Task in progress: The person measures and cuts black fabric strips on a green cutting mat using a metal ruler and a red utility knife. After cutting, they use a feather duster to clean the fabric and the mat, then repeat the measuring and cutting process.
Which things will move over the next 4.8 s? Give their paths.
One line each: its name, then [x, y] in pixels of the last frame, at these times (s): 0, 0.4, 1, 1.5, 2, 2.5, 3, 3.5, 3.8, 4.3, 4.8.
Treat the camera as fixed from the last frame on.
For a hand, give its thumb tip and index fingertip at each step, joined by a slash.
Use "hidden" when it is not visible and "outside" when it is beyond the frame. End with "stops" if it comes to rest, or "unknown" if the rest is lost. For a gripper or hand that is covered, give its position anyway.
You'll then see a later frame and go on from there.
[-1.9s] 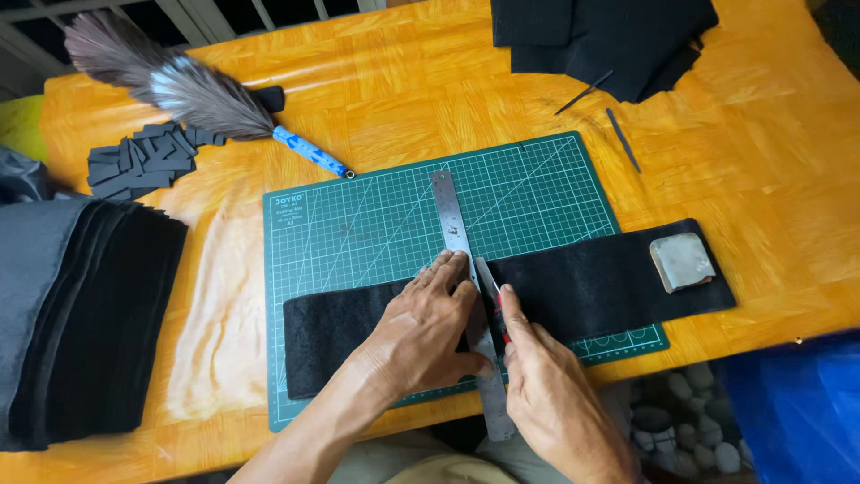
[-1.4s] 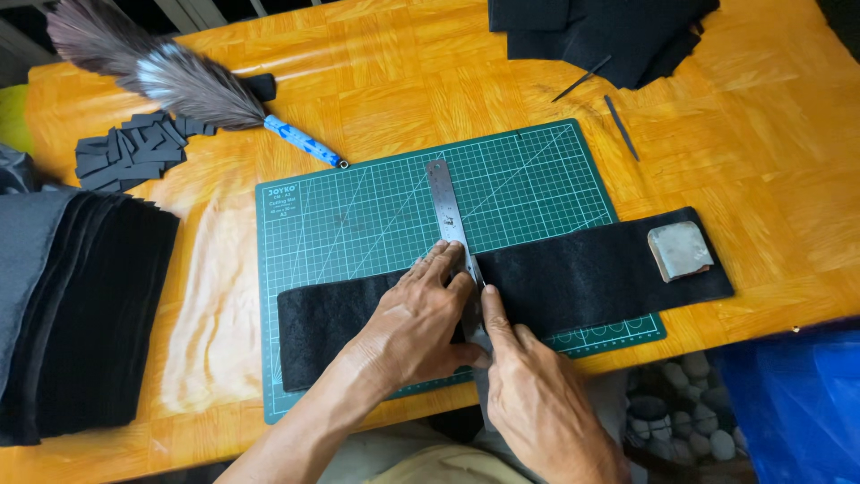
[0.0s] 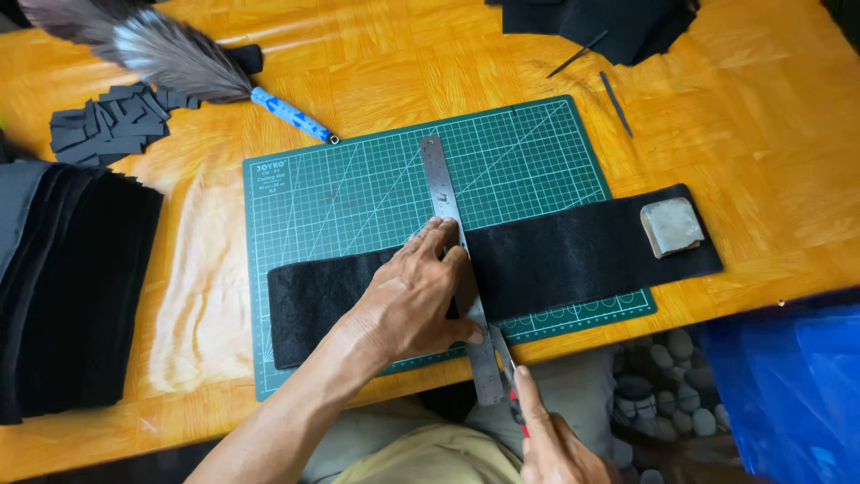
red utility knife: [513, 390] [568, 322] [486, 256] [469, 251] [467, 254] [480, 291] [492, 330] [507, 373] [537, 284] [529, 277] [491, 283]
right hand: [545, 442]/[520, 371] [566, 348]/[573, 282] [492, 309]/[490, 243] [479, 315]/[477, 242] [475, 311]/[473, 244] [483, 351]/[482, 282] [493, 403]/[494, 323] [513, 424]/[515, 350] [490, 333]/[550, 249] [486, 325]/[543, 240] [479, 301]/[489, 238]

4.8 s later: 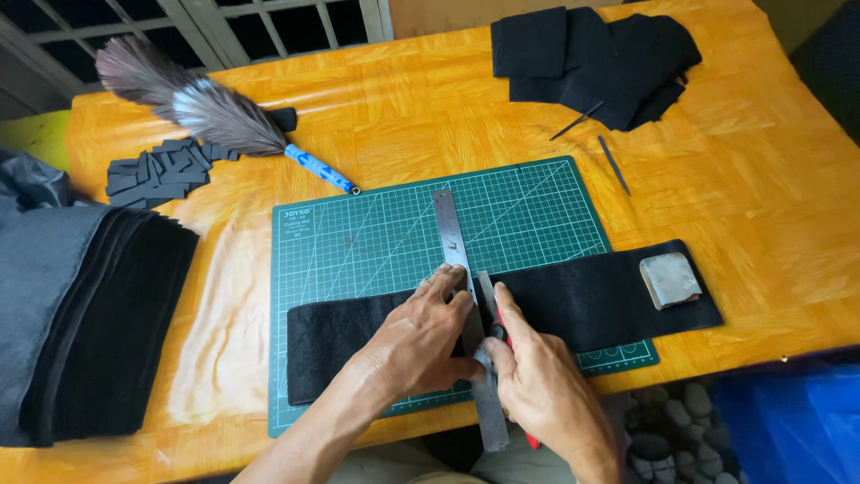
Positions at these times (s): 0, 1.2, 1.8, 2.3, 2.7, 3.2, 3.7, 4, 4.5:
red utility knife: [497, 325] [480, 324] [494, 369] [501, 384] [517, 379] [488, 289] [475, 293] [480, 315] [495, 372]
left hand: [478, 377]/[462, 308] [477, 374]/[465, 312] [480, 378]/[462, 322] [480, 378]/[461, 323] [481, 379]/[462, 320] [478, 377]/[462, 316] [477, 376]/[468, 308] [478, 377]/[466, 315] [480, 380]/[462, 331]
right hand: [486, 342]/[496, 282] [484, 386]/[486, 319] [505, 450]/[498, 366] [526, 470]/[504, 386] [526, 456]/[518, 376] [487, 340]/[492, 275] [488, 363]/[482, 296] [490, 380]/[487, 314] [512, 458]/[497, 370]

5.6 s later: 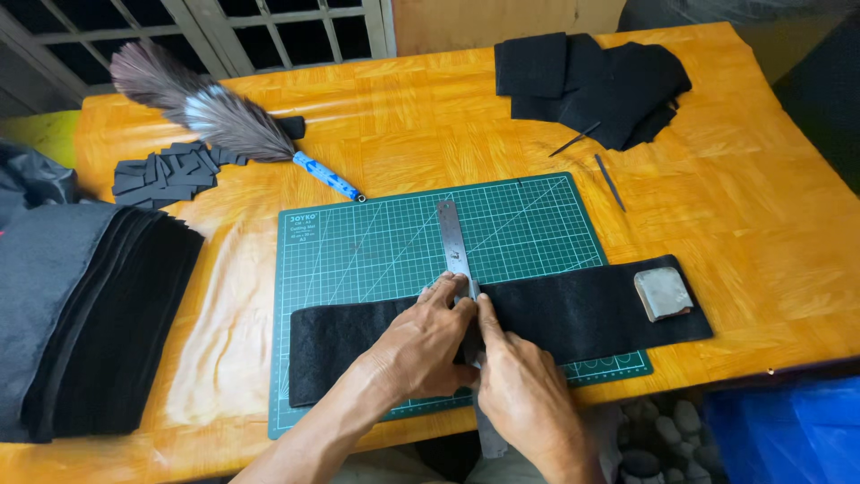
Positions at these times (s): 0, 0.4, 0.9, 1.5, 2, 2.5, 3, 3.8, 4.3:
red utility knife: [476, 294] [476, 299] [485, 347] [538, 415] [563, 328] [599, 263] [578, 226] [612, 261] [612, 261]
metal ruler: [469, 316] [468, 316] [471, 323] [471, 324] [469, 325] [474, 325] [472, 328] [449, 269] hidden
folded black fabric strip: [365, 344] [367, 342] [367, 343] [366, 346] [365, 345] [368, 347] [363, 347] [388, 352] [343, 362]
black fabric offcut: [598, 311] [598, 311] [598, 311] [598, 311] [604, 309] [643, 258] [648, 226] [624, 255] [624, 255]
small grey weight block: [662, 293] [662, 293] [662, 293] [662, 293] [662, 293] [703, 279] [711, 280] stops
left hand: [474, 380]/[474, 305] [476, 382]/[469, 310] [479, 381]/[462, 331] [479, 387]/[463, 342] [479, 387]/[457, 331] [481, 389]/[459, 331] [484, 391]/[462, 332] [365, 381]/[320, 309] [306, 363]/[283, 355]
right hand: [480, 358]/[482, 293] [491, 366]/[482, 299] [508, 417]/[491, 342] [533, 452]/[540, 372] [548, 356]/[569, 292] [598, 294]/[604, 242] [583, 247]/[586, 207] [490, 317]/[473, 284] [337, 198]/[333, 172]

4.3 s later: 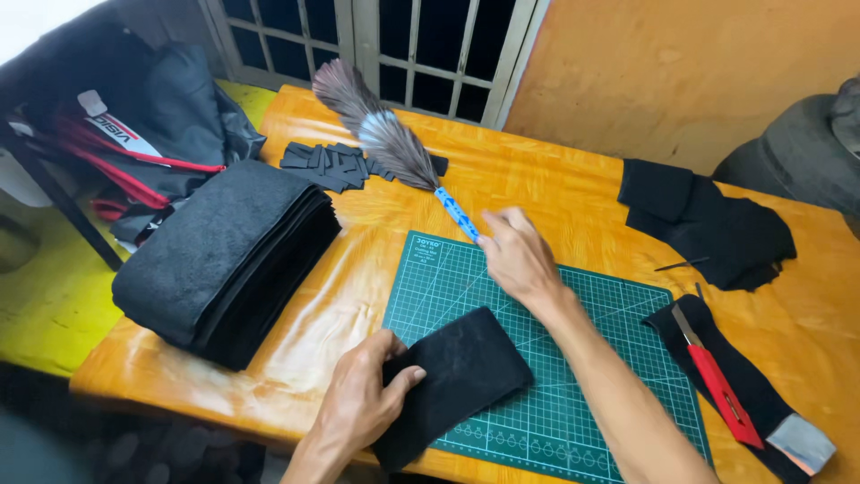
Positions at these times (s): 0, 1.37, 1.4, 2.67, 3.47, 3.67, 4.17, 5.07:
feather duster with blue handle: [392, 145] [441, 335] [432, 382] hidden [550, 282] [539, 295] [481, 337] [508, 305]
folded black fabric strip: [450, 383] [407, 352] [419, 321] [444, 349] [431, 333] [431, 346] [421, 385] [452, 328]
left hand: [418, 371]/[400, 356] [407, 384]/[348, 305] [407, 382]/[347, 305] [469, 441]/[463, 391] [486, 402]/[454, 367] [431, 359]/[434, 339] [400, 355]/[377, 331] [433, 350]/[422, 313]
right hand: [482, 241]/[483, 218] [579, 444]/[537, 381] [562, 460]/[533, 387] unknown

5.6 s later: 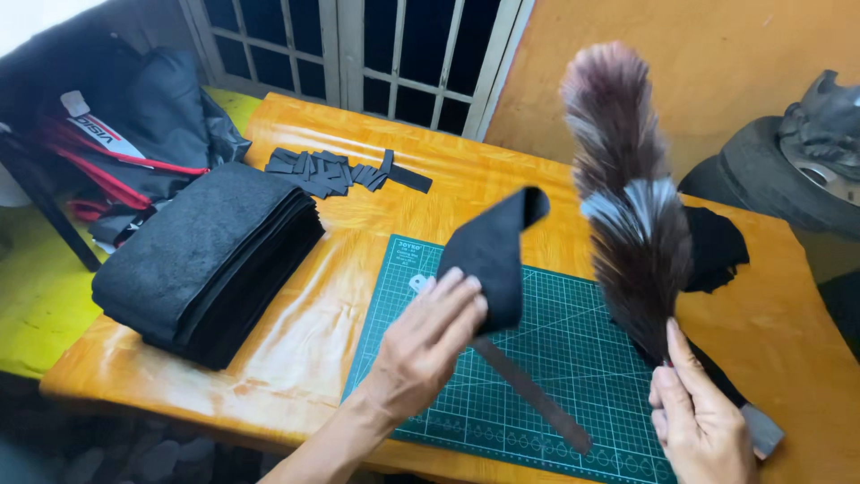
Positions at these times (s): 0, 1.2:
feather duster with blue handle: [634, 215] [486, 366]
folded black fabric strip: [490, 262] [455, 357]
left hand: [445, 325]/[466, 302] [398, 412]/[415, 394]
right hand: [664, 373]/[676, 322] [612, 481]/[564, 413]

